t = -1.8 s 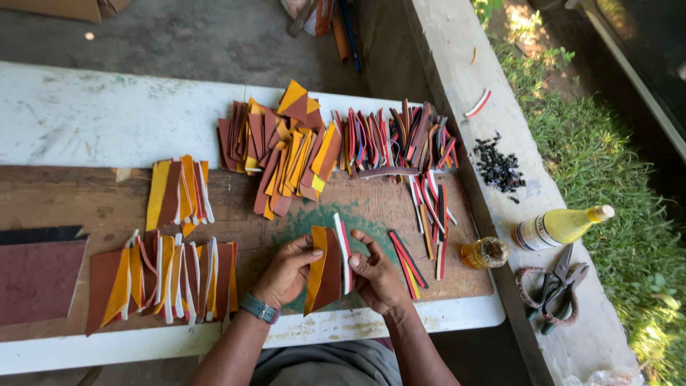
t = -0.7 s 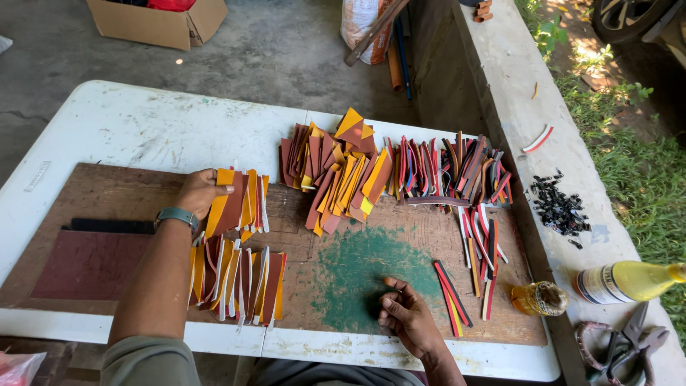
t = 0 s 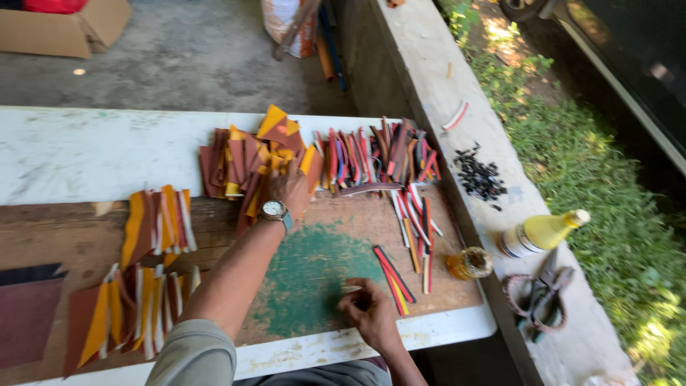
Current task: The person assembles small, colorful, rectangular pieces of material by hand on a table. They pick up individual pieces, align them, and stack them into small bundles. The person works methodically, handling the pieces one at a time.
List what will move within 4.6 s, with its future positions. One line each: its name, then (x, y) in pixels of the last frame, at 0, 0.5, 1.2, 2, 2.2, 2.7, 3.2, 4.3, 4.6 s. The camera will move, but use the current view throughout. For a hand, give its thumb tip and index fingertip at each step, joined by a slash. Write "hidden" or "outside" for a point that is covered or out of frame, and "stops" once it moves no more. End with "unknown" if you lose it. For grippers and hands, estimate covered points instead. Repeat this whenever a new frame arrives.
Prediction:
brown piece with straight yellow band: (311, 168) (289, 238) (288, 279) (279, 284) (294, 283) (296, 280) (291, 285) (285, 290) (284, 289)
red and black strip: (394, 273) (376, 253) (315, 285) (316, 269) (321, 285) (323, 284) (316, 290) stops
left hand: (316, 200)/(298, 175) (285, 252)/(270, 223) (292, 294)/(292, 270) (283, 291)/(277, 268) (295, 290)/(291, 266) (295, 291)/(289, 266) (292, 298)/(290, 270) (286, 292)/(290, 272) (283, 292)/(288, 269)
right hand: (346, 303)/(347, 281) (380, 267)/(395, 247) (318, 289)/(331, 266) (328, 278)/(326, 253) (326, 281)/(332, 250) (325, 289)/(336, 255) (316, 291)/(329, 262) stops

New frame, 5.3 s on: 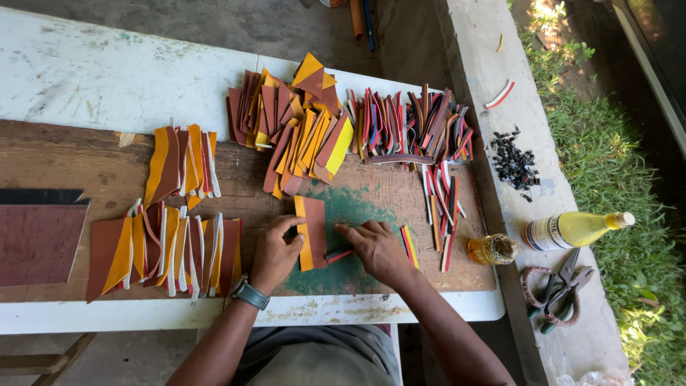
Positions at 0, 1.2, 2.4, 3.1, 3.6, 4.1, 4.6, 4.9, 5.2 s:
brown piece with straight yellow band: (311, 233) (328, 240) (330, 240) (315, 240) (326, 239) (318, 235) (327, 241) (327, 233) (332, 250)
red and black strip: (340, 256) (342, 245) (344, 245) (345, 245) (345, 245) (343, 252) (346, 241) (354, 231) (387, 220)
left hand: (303, 236)/(301, 221) (323, 246)/(324, 224) (329, 237)/(317, 199) (307, 242)/(298, 237) (321, 250)/(310, 225) (313, 245)/(307, 222) (320, 250)/(317, 225) (312, 247)/(310, 219) (341, 231)/(353, 223)
right hand: (355, 244)/(339, 224) (350, 251)/(361, 224) (345, 239)/(357, 200) (354, 239)/(371, 203) (352, 258)/(364, 221) (353, 252)/(345, 226) (348, 242)/(362, 213) (348, 249)/(365, 205) (374, 234)/(395, 205)

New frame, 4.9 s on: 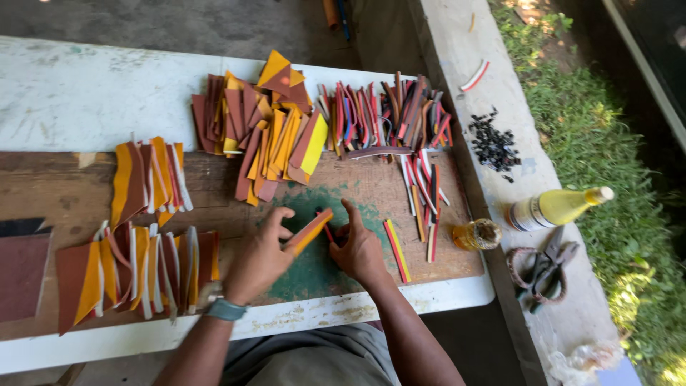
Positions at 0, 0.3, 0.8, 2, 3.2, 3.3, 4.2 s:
brown piece with straight yellow band: (309, 232) (313, 249) (321, 230) (327, 238) (316, 247) stops
red and black strip: (327, 231) (358, 218) (360, 210) stops
orange and brown strip: (418, 212) (418, 212) (412, 198) (344, 241) (335, 249) stops
left hand: (294, 247)/(291, 219) (322, 229)/(333, 220) (310, 237)/(297, 221) (324, 247)/(320, 219) (314, 258)/(311, 227) stops
right hand: (333, 245)/(347, 199) (359, 228)/(378, 196) (408, 219)/(426, 197) (345, 251)/(360, 223) (348, 266)/(354, 222) (346, 267)/(352, 220) (341, 271)/(350, 221)

